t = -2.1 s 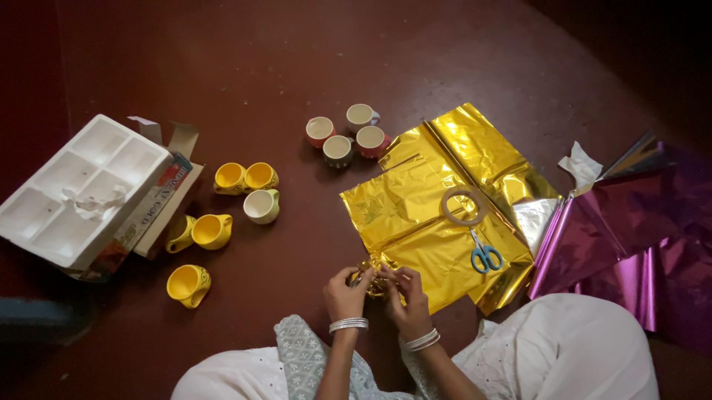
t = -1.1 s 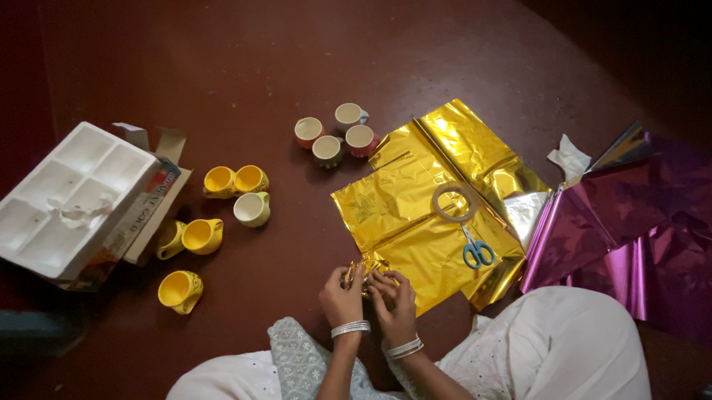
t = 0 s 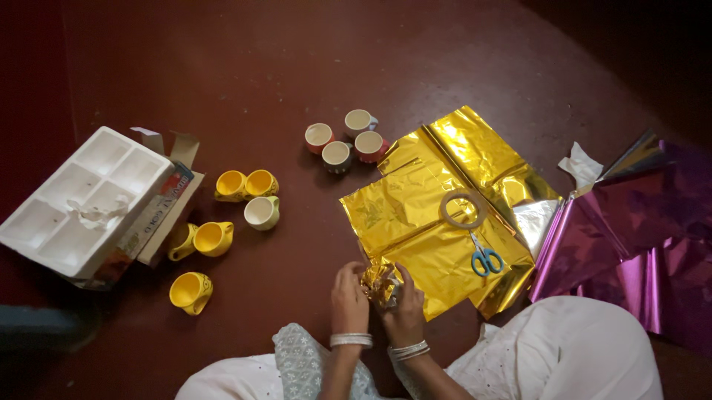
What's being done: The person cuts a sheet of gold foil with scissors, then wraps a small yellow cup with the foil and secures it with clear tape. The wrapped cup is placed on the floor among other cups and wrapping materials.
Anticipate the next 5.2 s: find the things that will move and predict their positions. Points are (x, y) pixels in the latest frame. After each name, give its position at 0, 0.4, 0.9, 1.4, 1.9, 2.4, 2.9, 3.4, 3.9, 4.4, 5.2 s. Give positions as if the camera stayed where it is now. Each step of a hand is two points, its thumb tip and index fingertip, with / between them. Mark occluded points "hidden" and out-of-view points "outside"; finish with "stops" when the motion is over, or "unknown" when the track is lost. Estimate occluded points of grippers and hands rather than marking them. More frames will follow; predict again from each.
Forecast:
left hand: (358, 276)/(360, 262) (364, 265)/(362, 263) (360, 267)/(360, 266) (356, 279)/(353, 277) (351, 292)/(357, 283) (381, 302)/(377, 305) (381, 302)/(375, 298) (390, 306)/(366, 277) (393, 296)/(381, 280) (386, 295)/(378, 280) (368, 300)/(376, 281)
right hand: (379, 302)/(400, 266) (379, 300)/(400, 272) (379, 302)/(399, 274) (381, 296)/(403, 277) (389, 295)/(410, 278) (383, 282)/(409, 272) (384, 288)/(395, 282) (398, 307)/(392, 265) (393, 304)/(408, 282) (400, 307)/(400, 297) (388, 276)/(391, 269)

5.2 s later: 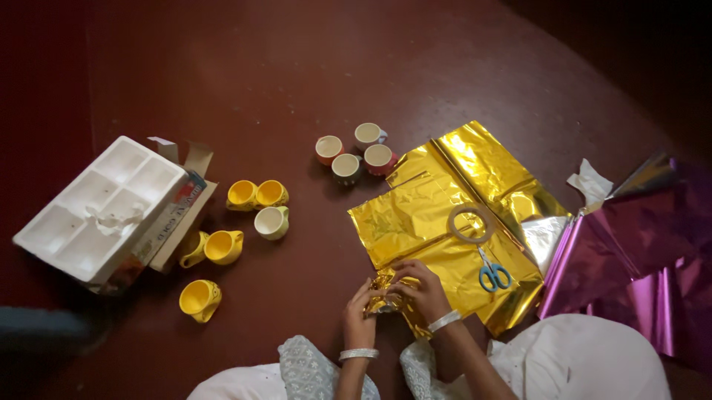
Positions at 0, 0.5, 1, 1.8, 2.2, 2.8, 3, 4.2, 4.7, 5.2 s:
cup wrapped in gold foil: (386, 294) (393, 305) (374, 309) (379, 309) (376, 303) (367, 299) (365, 297) (351, 232) (323, 237) (315, 228)
left hand: (372, 311)/(381, 292) (388, 319)/(395, 307) (380, 304)/(365, 296) (364, 317)/(374, 300) (359, 300)/(343, 278) (372, 313)/(359, 311) (369, 308)/(354, 299) (295, 285)/(299, 281) (306, 287)/(309, 284) (321, 278)/(312, 267)
right hand: (394, 288)/(396, 281) (392, 292)/(389, 290) (384, 297)/(381, 290) (383, 298)/(383, 268) (376, 314)/(376, 286) (373, 300)/(374, 291) (375, 299)/(368, 271) (356, 256)/(356, 221) (320, 264)/(327, 216) (405, 233)/(409, 215)

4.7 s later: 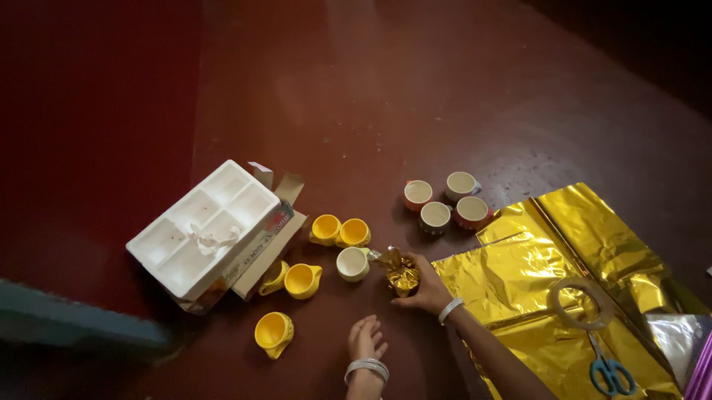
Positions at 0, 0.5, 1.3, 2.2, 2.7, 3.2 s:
cut piece of gold foil: (523, 322) (523, 322) (520, 320) (498, 352) (458, 340) (431, 341)
large gold foil sheet: (595, 272) (595, 272) (588, 276) (570, 289) stops
blue-handled scissors: (606, 369) (606, 369) (606, 369) (582, 351) (606, 349) (606, 349)
roll of clear tape: (581, 303) (581, 303) (654, 292) (634, 322) stops
left hand: (370, 321)/(372, 317) (393, 318)/(385, 304) (473, 339)/(476, 329) (401, 321)/(403, 307) (399, 332)/(401, 339) (330, 317)/(286, 310)
right hand: (395, 303)/(405, 253) (489, 282)/(496, 263) (622, 297)/(630, 296) (580, 328)/(595, 314) (493, 344)/(491, 324) (393, 282)/(407, 253)

